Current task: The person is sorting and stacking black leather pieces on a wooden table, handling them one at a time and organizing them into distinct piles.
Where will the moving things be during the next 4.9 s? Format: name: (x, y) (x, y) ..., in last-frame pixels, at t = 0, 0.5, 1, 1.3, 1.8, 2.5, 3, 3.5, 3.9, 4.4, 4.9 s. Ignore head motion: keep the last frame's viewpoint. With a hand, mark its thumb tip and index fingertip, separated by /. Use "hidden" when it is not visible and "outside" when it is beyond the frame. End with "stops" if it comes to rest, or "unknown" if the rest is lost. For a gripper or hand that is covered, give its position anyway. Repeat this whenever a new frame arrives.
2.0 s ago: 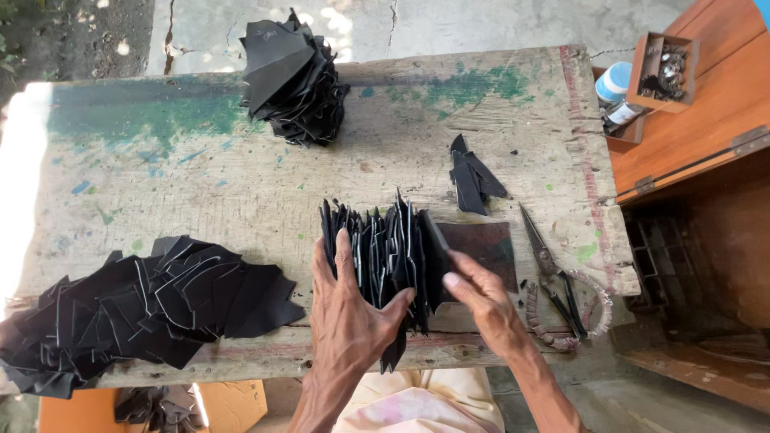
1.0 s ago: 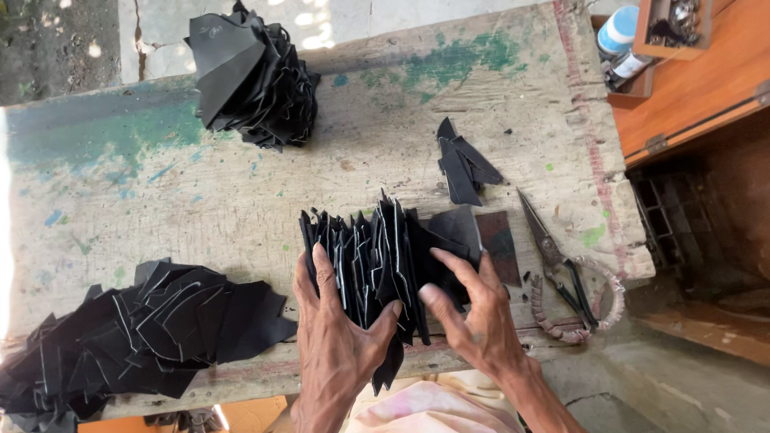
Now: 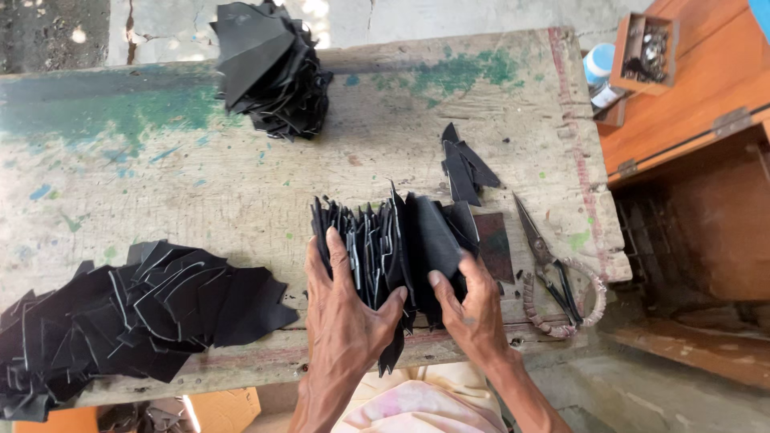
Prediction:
stack of black leather pieces: (363, 259) (361, 257) (365, 260) (367, 260) (367, 260) (369, 259) (362, 253) (352, 292) (373, 290) (341, 224) (341, 224)
bundle of black leather pieces: (439, 247) (427, 249) (434, 239) (432, 268) (426, 280) (435, 264) (414, 257) (459, 231) (467, 230) (350, 212) (379, 77)
left hand: (402, 294)/(322, 231) (401, 295)/(322, 229) (405, 297)/(323, 229) (401, 294)/(324, 232) (395, 297)/(330, 223) (389, 291)/(324, 222) (393, 293)/(327, 217) (332, 307)/(342, 272) (365, 296)/(327, 258) (364, 189)/(385, 187) (391, 68)/(374, 46)
right hand: (432, 273)/(439, 259) (444, 272)/(445, 226) (438, 259)/(442, 250) (442, 300)/(436, 274) (417, 303)/(421, 266) (423, 278)/(440, 243) (406, 284)/(413, 243) (462, 259)/(474, 225) (464, 253)/(480, 216) (405, 236)/(428, 149) (503, 103)/(484, 81)

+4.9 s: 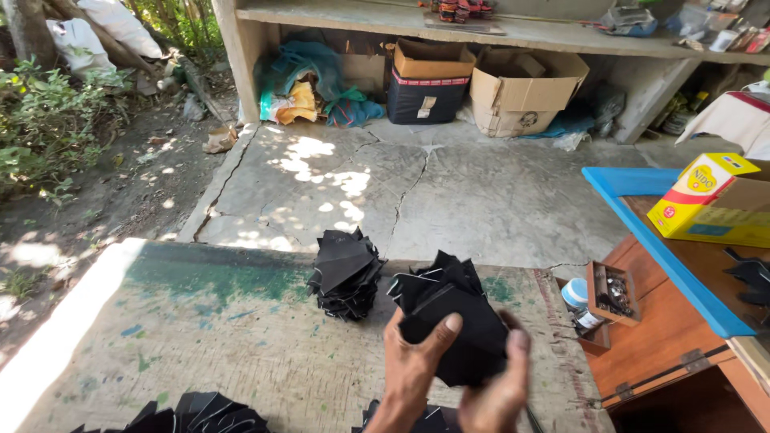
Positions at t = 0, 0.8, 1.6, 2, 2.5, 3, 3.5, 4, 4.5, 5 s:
stack of black leather pieces: (423, 421) (423, 421) (423, 421) (423, 421) (423, 421) (423, 421) outside outside outside outside
bundle of black leather pieces: (451, 319) (348, 230) (354, 263) (356, 258) (351, 262) stops
left hand: (458, 313)/(444, 293) (350, 218)/(347, 220) (344, 246)/(329, 249) (343, 247)/(359, 247) (348, 251)/(318, 239) (346, 242)/(307, 221) outside outside outside outside
right hand: (524, 341)/(508, 317) (364, 241)/(383, 235) (383, 270)/(378, 268) (378, 263)/(374, 265) (365, 259)/(378, 259) (399, 269)/(424, 259) outside outside outside outside

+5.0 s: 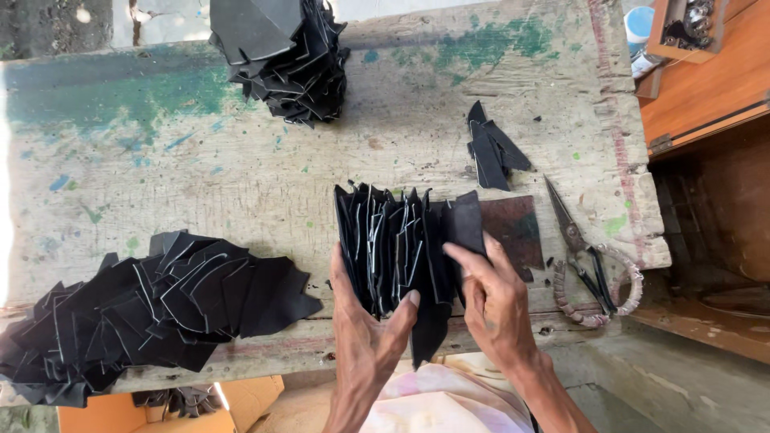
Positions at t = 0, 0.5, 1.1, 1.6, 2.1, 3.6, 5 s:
stack of black leather pieces: (391, 259) (387, 264) (381, 290) (372, 266) (378, 264) (362, 263) (364, 260)
bundle of black leather pieces: (463, 235) (473, 235) (501, 230) (448, 268) (496, 250) (438, 230) (445, 233)
left hand: (412, 293)/(336, 239) (419, 288)/(340, 246) (409, 288)/(330, 248) (403, 277)/(328, 239) (405, 295)/(325, 239) (400, 281)/(338, 233) (388, 278)/(338, 235)
right hand: (454, 269)/(457, 235) (472, 280)/(457, 242) (498, 279)/(483, 242) (431, 340)/(435, 272) (489, 279)/(497, 241) (422, 296)/(424, 260) (424, 301)/(433, 260)

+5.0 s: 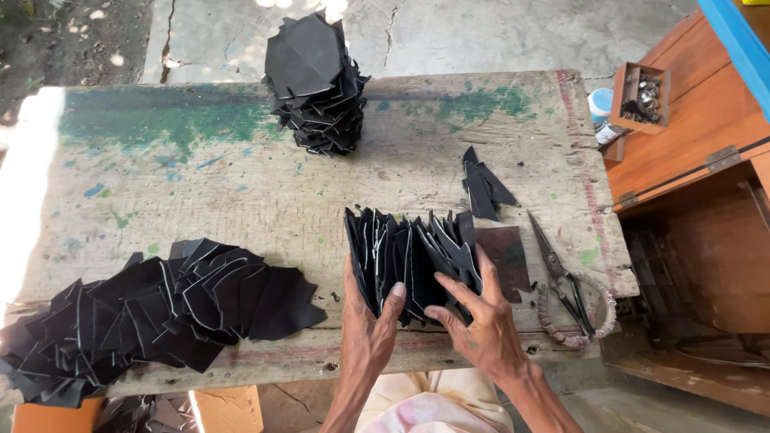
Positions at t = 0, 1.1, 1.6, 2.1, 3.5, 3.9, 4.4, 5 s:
stack of black leather pieces: (385, 262) (391, 269) (380, 262) (382, 258) hidden hidden (383, 240) (383, 240)
bundle of black leather pieces: (450, 253) (467, 247) (445, 253) (448, 245) (392, 247) (363, 250) (225, 132) (295, 142)
left hand: (400, 286)/(358, 249) (403, 306)/(355, 251) (404, 300)/(350, 251) (394, 291)/(344, 255) (365, 284)/(355, 251) (327, 267)/(340, 249) (189, 101)/(202, 106) (274, 114)/(235, 101)
right hand: (430, 312)/(439, 276) (470, 290)/(455, 263) (454, 300)/(431, 274) (450, 292)/(449, 266) (415, 267)/(419, 239) (391, 224)/(398, 195) (290, 84)/(297, 48) (334, 75)/(348, 35)

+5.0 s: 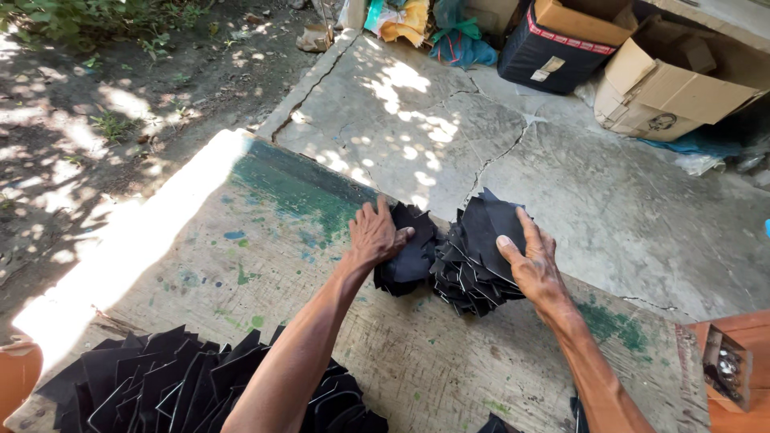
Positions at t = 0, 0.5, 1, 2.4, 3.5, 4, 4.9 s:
stack of black leather pieces: (498, 426) (498, 426) outside outside outside outside outside
bundle of black leather pieces: (405, 250) (425, 270) stops
left hand: (410, 225)/(378, 196) (520, 249)/(511, 210) outside outside outside outside outside
right hand: (501, 236)/(522, 206) (603, 288)/(613, 253) outside outside outside outside outside

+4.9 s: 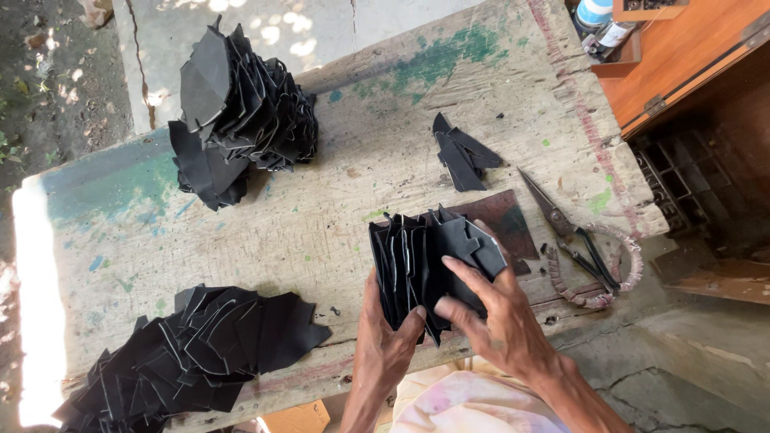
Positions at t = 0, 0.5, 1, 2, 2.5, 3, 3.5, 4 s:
stack of black leather pieces: (404, 271) (413, 271) (409, 269) (409, 267) (408, 271) (408, 270) (387, 287) (387, 287)
bundle of black leather pieces: (469, 259) (475, 252) (471, 253) (477, 249) (473, 246) (474, 251) (470, 270) (384, 310)
left hand: (421, 308)/(393, 263) (422, 300)/(386, 265) (417, 293)/(394, 260) (413, 296)/(385, 265) (420, 294)/(403, 259) (415, 291)/(395, 265) (461, 344)/(408, 287) (370, 330)/(373, 295)
right hand: (442, 306)/(450, 258) (468, 297)/(462, 249) (453, 312)/(456, 272) (473, 298)/(460, 278) (473, 297)/(459, 276) (460, 287)/(471, 271) (478, 312)/(563, 250) (426, 297)/(432, 254)

